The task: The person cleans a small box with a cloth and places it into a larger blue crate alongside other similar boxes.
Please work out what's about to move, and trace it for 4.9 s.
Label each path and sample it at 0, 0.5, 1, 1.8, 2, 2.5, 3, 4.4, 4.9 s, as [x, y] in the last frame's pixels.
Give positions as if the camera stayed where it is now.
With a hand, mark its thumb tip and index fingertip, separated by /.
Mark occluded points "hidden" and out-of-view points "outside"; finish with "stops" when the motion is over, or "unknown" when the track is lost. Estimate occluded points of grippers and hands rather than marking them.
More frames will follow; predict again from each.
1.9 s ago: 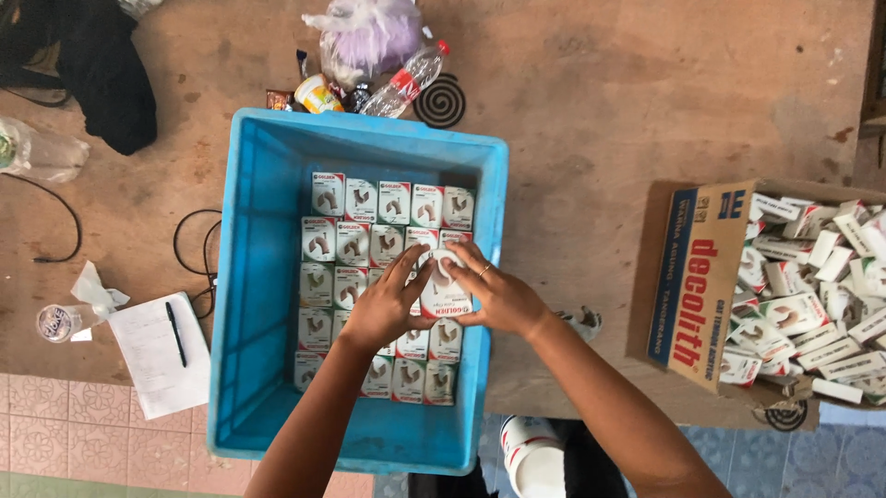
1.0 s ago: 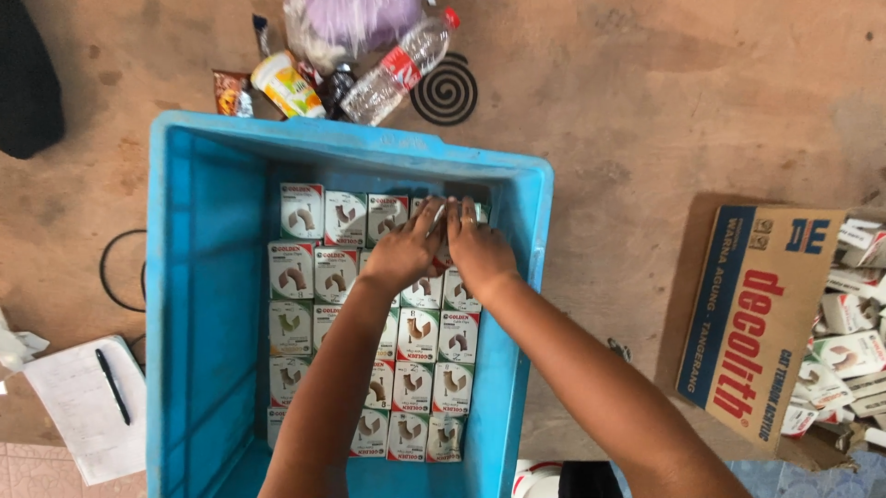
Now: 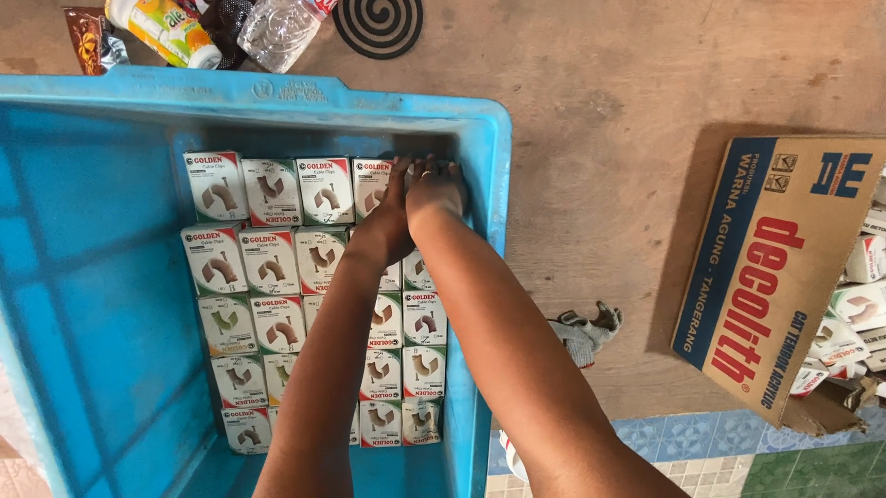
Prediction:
small white cable clip box: [415, 189] [419, 178] [416, 189] [407, 242] stops
left hand: [408, 216]/[417, 168] [415, 224]/[415, 177] [421, 231]/[393, 174] [382, 338]/[348, 274] [391, 393]/[351, 330] [397, 390]/[351, 337] [411, 402]/[356, 338] [582, 487]/[577, 456] [633, 454]/[641, 415]
right hand: [429, 195]/[422, 160] [440, 189]/[425, 171] [439, 193]/[416, 155] [390, 355]/[340, 261] [391, 402]/[340, 317] [403, 403]/[340, 325] [415, 394]/[347, 344] outside/[584, 474] [640, 475]/[652, 418]

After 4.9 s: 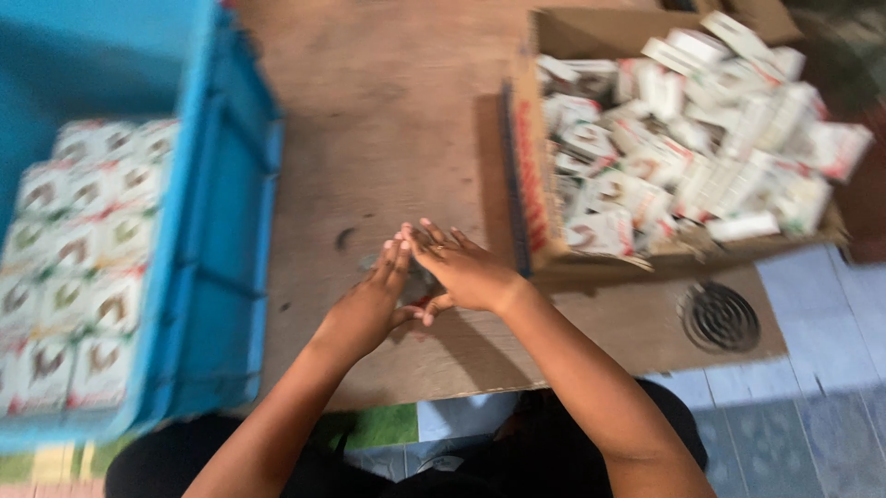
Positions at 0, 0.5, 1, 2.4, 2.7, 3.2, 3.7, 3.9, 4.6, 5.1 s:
small white cable clip box: hidden hidden [645, 167] [612, 198] [630, 180] [633, 146] [493, 212] [450, 243] [371, 310] [372, 309]
left hand: [422, 315]/[406, 245] [552, 239]/[560, 150] [636, 196]/[647, 129] [571, 216]/[608, 173] [584, 201]/[625, 153] [577, 176]/[628, 112] [457, 245]/[482, 178] [420, 278]/[437, 214] [358, 335]/[361, 284] [369, 332]/[364, 281]
right hand: [424, 328]/[406, 234] [553, 251]/[563, 141] [638, 203]/[656, 120] [631, 227]/[637, 157] [647, 216]/[650, 150] [643, 188]/[654, 105] [503, 249]/[497, 173] [461, 279]/[448, 207] [377, 350]/[362, 278] [378, 350]/[364, 275]

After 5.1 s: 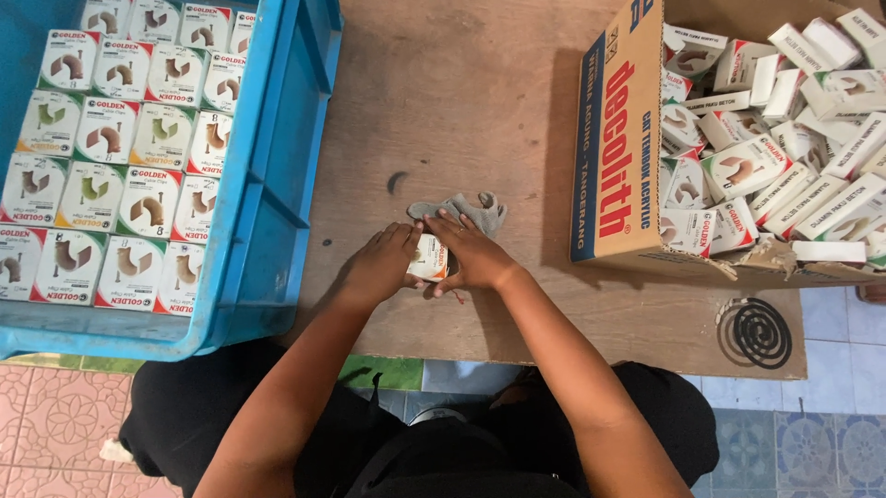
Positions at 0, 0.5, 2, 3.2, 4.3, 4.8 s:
right hand: [431, 302]/[425, 221] [455, 281]/[449, 216] [448, 261]/[443, 227] [422, 276]/[445, 220] [461, 224]/[448, 205] [468, 208]/[457, 201]

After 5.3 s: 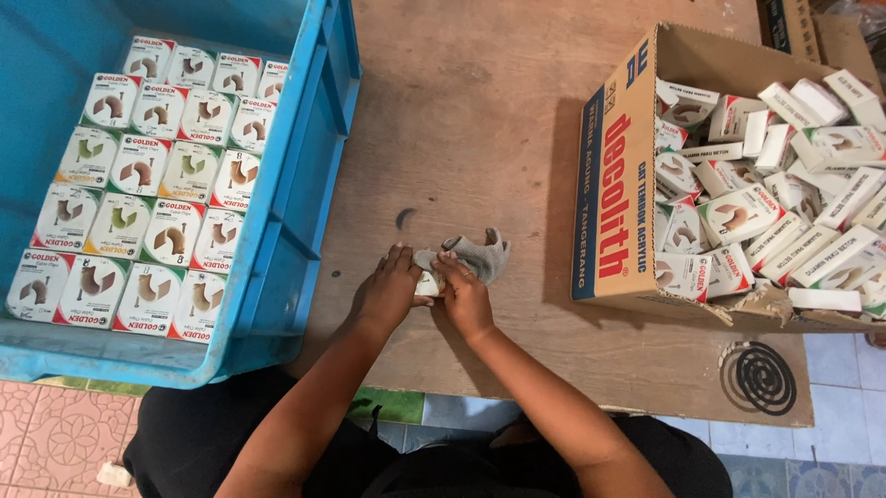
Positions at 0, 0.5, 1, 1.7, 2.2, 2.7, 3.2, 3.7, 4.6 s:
small white cable clip box: [426, 282] [430, 273] [430, 264] [425, 283] [429, 277] stops
gray cloth: [471, 257] [480, 254] [485, 255] [487, 256] [485, 252] [485, 247] stops
left hand: [427, 301]/[421, 263] [431, 300]/[419, 250] [435, 290]/[405, 251] [392, 321]/[463, 254] [437, 318]/[420, 249] [438, 316]/[430, 244] [441, 312]/[429, 247] [440, 310]/[424, 248] [441, 310]/[418, 246]
right hand: [449, 276]/[431, 264] [445, 280]/[432, 269] [436, 282]/[435, 263] [438, 287]/[435, 270] [445, 277]/[436, 264] [444, 267]/[435, 266] [448, 262]/[438, 263] stops

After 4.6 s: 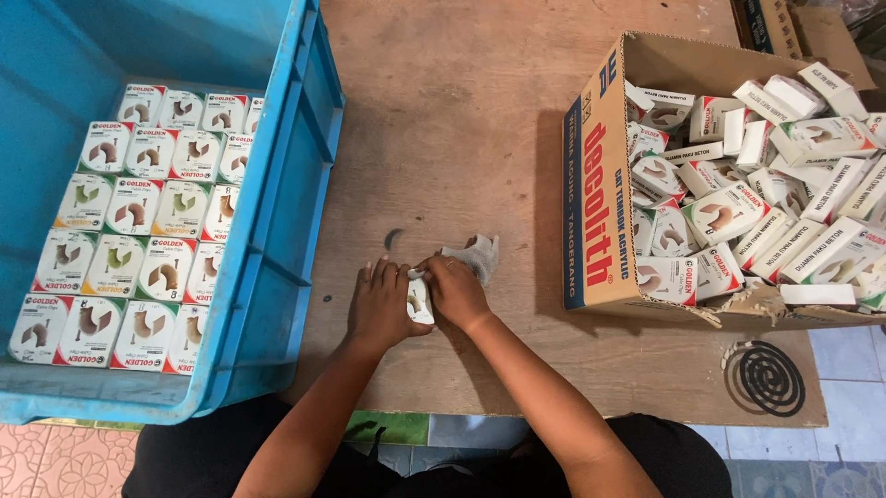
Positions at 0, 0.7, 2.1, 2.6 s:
left hand: [432, 330]/[405, 267] [413, 334]/[408, 269] [418, 325]/[414, 263] [411, 330]/[412, 268]
right hand: [430, 278]/[423, 271] [405, 321]/[411, 278] [408, 320]/[420, 277] [399, 332]/[413, 286]

